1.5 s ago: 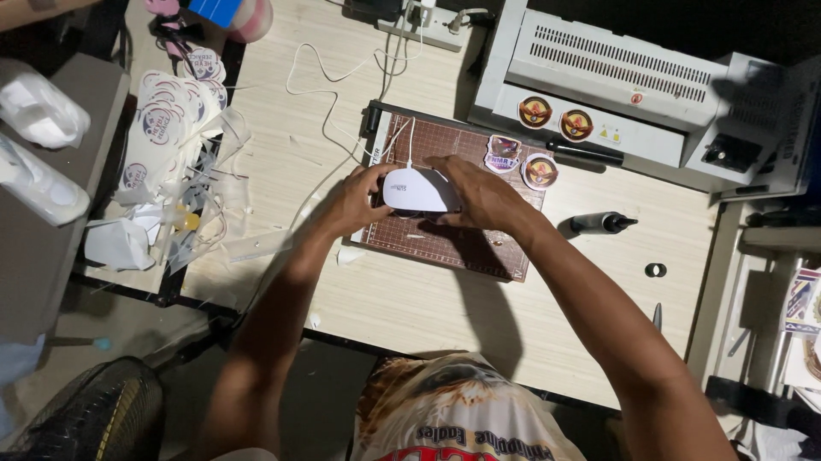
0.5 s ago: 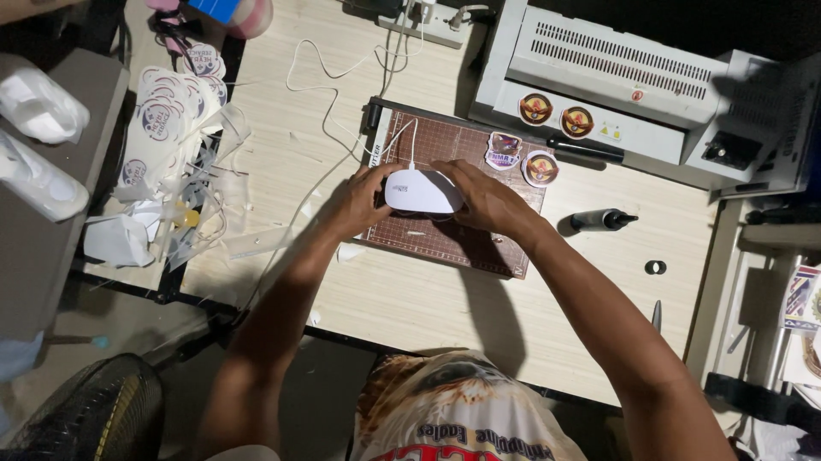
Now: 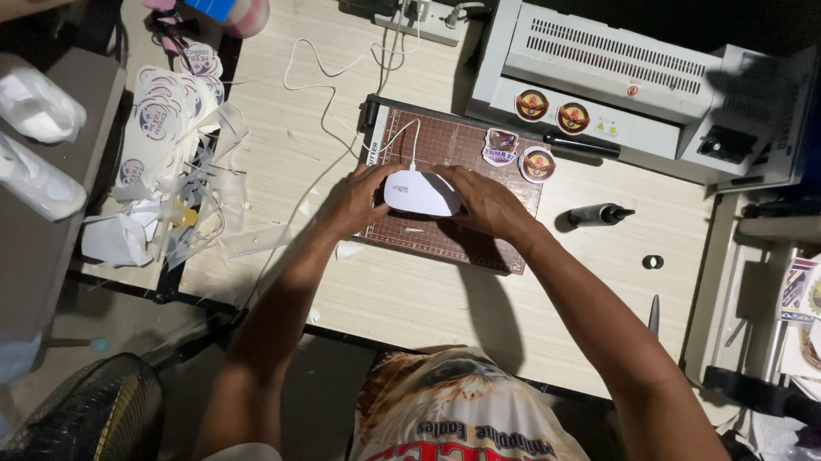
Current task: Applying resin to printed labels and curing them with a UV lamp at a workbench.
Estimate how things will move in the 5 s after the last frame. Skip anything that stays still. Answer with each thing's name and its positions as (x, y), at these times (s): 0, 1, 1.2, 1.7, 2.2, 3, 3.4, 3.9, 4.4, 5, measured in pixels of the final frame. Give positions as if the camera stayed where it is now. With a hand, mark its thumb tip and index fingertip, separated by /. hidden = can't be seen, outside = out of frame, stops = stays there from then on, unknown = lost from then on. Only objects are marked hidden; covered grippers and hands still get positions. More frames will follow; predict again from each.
right hand: (445, 224)/(435, 167) (446, 225)/(438, 169) (455, 226)/(451, 167) (454, 225)/(457, 167) (456, 221)/(457, 166) (447, 232)/(452, 169) (437, 230)/(443, 166) (436, 229)/(441, 173) stops

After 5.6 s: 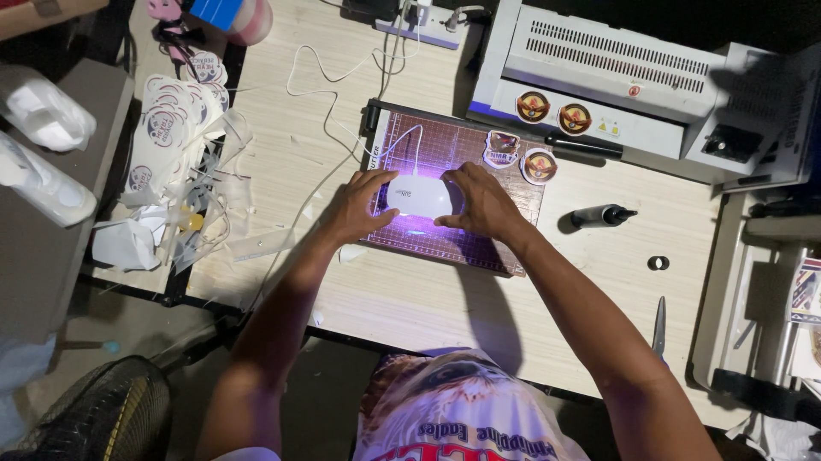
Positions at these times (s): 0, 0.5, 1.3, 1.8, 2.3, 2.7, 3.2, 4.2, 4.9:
small white paper scrap: (351, 252) (351, 252) (351, 252) (351, 252) (351, 252) (353, 260) (458, 294) (511, 240) (518, 245)
left hand: (396, 215)/(395, 172) (395, 216)/(395, 171) (385, 197)/(388, 171) (385, 200)/(385, 176) (324, 245)/(318, 236) (359, 264)/(352, 254) (460, 299)/(465, 304) (468, 302)/(471, 296) (467, 304)/(471, 298)
right hand: (437, 229)/(446, 177) (437, 230)/(445, 176) (443, 226)/(446, 175) (442, 223)/(451, 177) (465, 303)/(489, 313) (468, 326)/(480, 327) (461, 319)/(462, 296) (517, 249)/(516, 239) (511, 254)/(508, 243)

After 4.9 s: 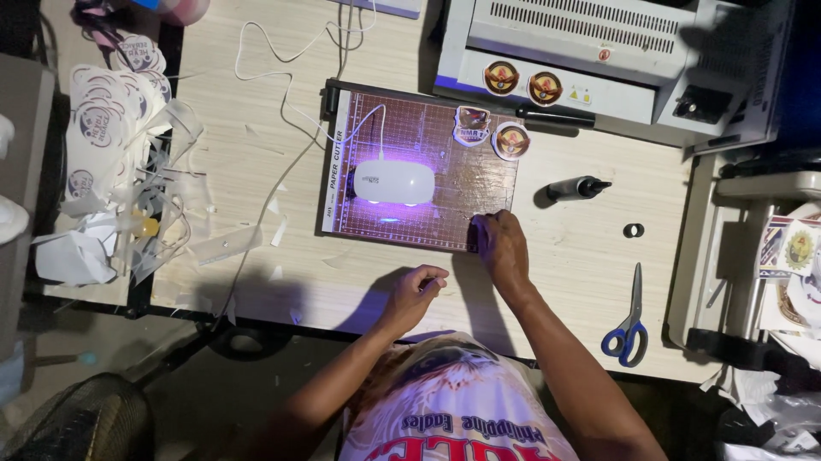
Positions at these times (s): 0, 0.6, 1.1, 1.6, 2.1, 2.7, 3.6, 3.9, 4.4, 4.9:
small white paper scrap: (489, 219) (464, 248) (456, 268) (458, 263) (458, 258) (478, 219) (442, 229) (470, 223) (446, 245) (434, 248)
left hand: (442, 282)/(445, 275) (425, 277)/(433, 272) (436, 250)/(450, 248) (449, 268)/(457, 258) (450, 279)/(456, 260) (443, 290)/(448, 274) (430, 289)/(435, 275) (424, 287)/(429, 276) (427, 285)/(431, 276) (420, 281)/(422, 274)
right hand: (483, 228)/(479, 217) (474, 244)/(470, 240) (465, 264)/(459, 259) (469, 255)/(472, 248) (468, 256)/(472, 246) (478, 231)/(492, 214) (452, 231)/(457, 226) (471, 233)/(479, 229) (445, 257)/(449, 249) (442, 253)/(443, 246)

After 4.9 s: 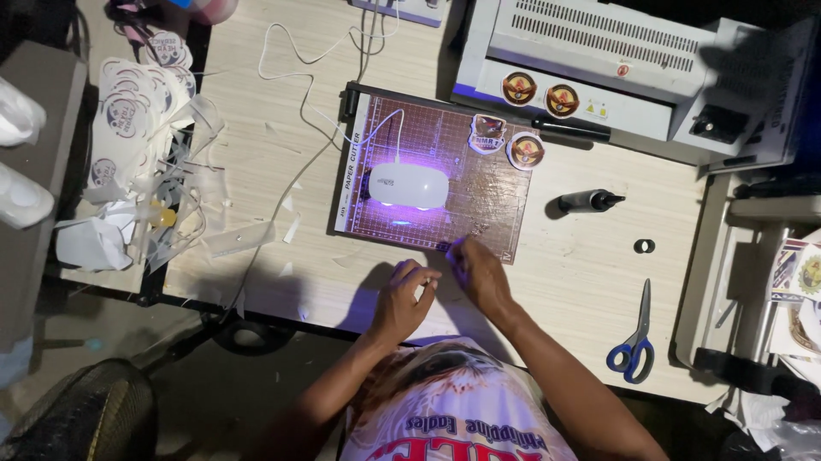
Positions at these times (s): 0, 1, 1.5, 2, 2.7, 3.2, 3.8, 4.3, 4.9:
small white paper scrap: (448, 254) (351, 277) hidden hidden hidden hidden hidden hidden hidden
round gold and black eagle label: (518, 87) (518, 87) (518, 87) (518, 87) (518, 87) (518, 87) (518, 87) (524, 96) (552, 177)
left hand: (433, 285)/(435, 277) (364, 271)/(359, 270) (237, 237)/(238, 237) (266, 231)/(262, 250) (389, 258)/(376, 267) (456, 279)/(441, 276) (522, 137)/(520, 111) (522, 121)/(521, 91) (545, 208)/(550, 155)
right hand: (455, 259)/(457, 252) (428, 280)/(432, 276) (452, 285)/(454, 290) (507, 275)/(515, 292) (529, 277)/(537, 270) (528, 277)/(538, 271) (531, 275)/(541, 267) (531, 274)/(541, 267) (585, 222)/(571, 203)

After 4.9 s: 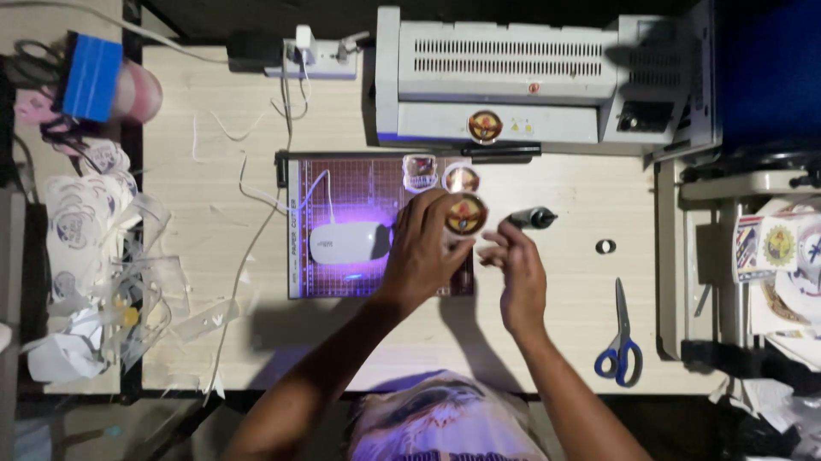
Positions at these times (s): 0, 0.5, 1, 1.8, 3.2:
round gold and black eagle label: (466, 214) (444, 294) (445, 333) (446, 339) (450, 340)
left hand: (470, 243)/(455, 196) (421, 313)/(403, 267) (412, 330)/(430, 324) (404, 337)/(424, 328) (420, 335)/(430, 325)
right hand: (517, 247)/(503, 228) (483, 289)/(464, 283) (485, 321)/(456, 317) (495, 323)/(458, 318) (507, 326)/(467, 319)

